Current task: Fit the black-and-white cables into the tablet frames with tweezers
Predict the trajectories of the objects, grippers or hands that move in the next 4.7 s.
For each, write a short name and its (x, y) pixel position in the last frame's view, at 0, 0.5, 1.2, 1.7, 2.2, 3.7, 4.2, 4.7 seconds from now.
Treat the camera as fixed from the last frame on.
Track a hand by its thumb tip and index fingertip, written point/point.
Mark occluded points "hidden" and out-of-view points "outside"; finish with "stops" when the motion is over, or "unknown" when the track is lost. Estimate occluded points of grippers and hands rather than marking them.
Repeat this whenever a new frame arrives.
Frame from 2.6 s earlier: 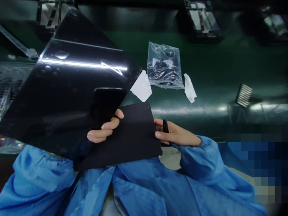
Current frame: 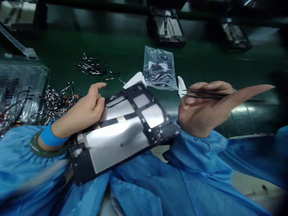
black tablet frame with screen: (124, 132) (112, 137) (110, 136) (117, 134) (112, 134) (20, 18) stops
black tablet frame with screen: (167, 26) (167, 26) (167, 26) (167, 26) (167, 26) hidden (120, 12) (97, 84)
black tweezers: (216, 95) (138, 114) (138, 107) (163, 60) (154, 118) hidden hidden (139, 94)
left hand: (104, 99)/(105, 87) (111, 108)/(113, 94) (112, 109)/(113, 96) (91, 119)/(78, 98) (86, 145)/(68, 124) (60, 115)/(61, 114) (59, 120)/(65, 114) (55, 111)/(66, 98)
right hand: (171, 93)/(156, 95) (119, 119)/(120, 116) (119, 113)/(122, 112) (155, 62)/(159, 64) (143, 122)/(145, 115) unknown

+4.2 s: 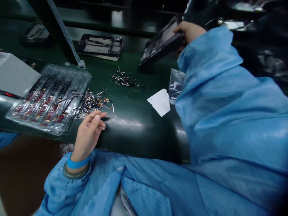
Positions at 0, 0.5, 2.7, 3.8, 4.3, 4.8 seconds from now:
black tablet frame with screen: (161, 40) (143, 94) hidden (133, 140) stops
black tweezers: hidden (171, 108) (204, 107) (162, 109) (158, 111) (164, 108)
left hand: (100, 115)/(101, 112) (105, 108)/(107, 100) unknown
right hand: (176, 30)/(179, 34) (160, 114)/(160, 120) (188, 101)/(184, 103) (143, 109)/(144, 111) (141, 112)/(142, 114) (147, 107)/(147, 112)

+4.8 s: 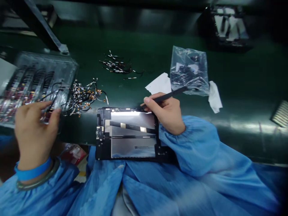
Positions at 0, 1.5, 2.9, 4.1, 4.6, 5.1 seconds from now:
black tweezers: (164, 97) (144, 103) (156, 96) (175, 100) (140, 126) (139, 127)
black-and-white cable: hidden (129, 102) (130, 104) (156, 99) (139, 114) (138, 114)
left hand: (60, 110)/(53, 103) (125, 117)/(125, 129) (127, 119)/(130, 117) unknown
right hand: (143, 97)/(144, 103) (122, 112)/(133, 118) (129, 96)/(126, 103) (153, 101)/(152, 101) (147, 115)/(139, 114) (147, 115)/(140, 114)

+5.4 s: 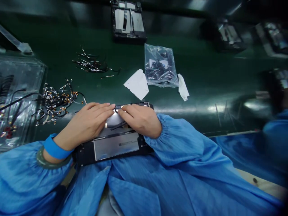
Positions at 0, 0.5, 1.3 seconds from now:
black-and-white cable: (117, 110) (123, 113) (123, 112)
right hand: (122, 114)/(120, 113) (136, 118)/(128, 114) (135, 115)/(128, 111)

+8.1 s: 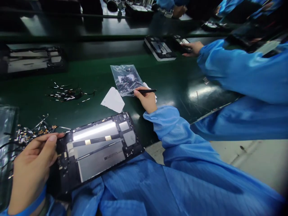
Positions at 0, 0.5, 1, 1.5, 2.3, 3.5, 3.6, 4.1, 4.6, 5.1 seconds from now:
black tweezers: (145, 91) (145, 92) (145, 92) (146, 93) (103, 120) (111, 116) (104, 125) (103, 146) (124, 86) (124, 79)
black-and-white cable: hidden hidden hidden hidden (67, 131) (71, 129) (70, 129) (68, 130) (69, 128) (75, 129)
right hand: (134, 91)/(134, 91) (133, 92)/(134, 91) (134, 91)/(134, 91) (133, 93)/(135, 93) (92, 123)/(96, 126) (101, 119)/(97, 122) (97, 129)/(93, 128) (92, 138)/(93, 138) (112, 101)/(116, 102) (120, 88)/(121, 88)

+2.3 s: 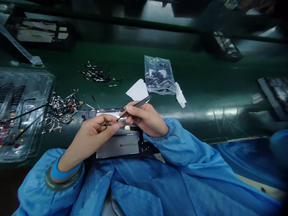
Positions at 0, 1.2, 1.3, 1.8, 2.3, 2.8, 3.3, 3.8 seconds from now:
black tweezers: (135, 107) (144, 105) (134, 113) (126, 132) (163, 77) (162, 70) (107, 136) (111, 132)
left hand: (122, 126)/(120, 123) (111, 119)/(112, 116) (111, 119)/(112, 115) (109, 119)/(111, 114) (111, 117)/(112, 114) (113, 118)/(115, 115) (113, 123)/(116, 123) (113, 123)/(113, 130)
right hand: (126, 107)/(124, 111) (133, 105)/(126, 108) (126, 114)/(122, 113) (118, 121)/(117, 121) (143, 91)/(146, 93) (153, 80)/(154, 80) (110, 120)/(107, 117) (112, 118)/(114, 121)

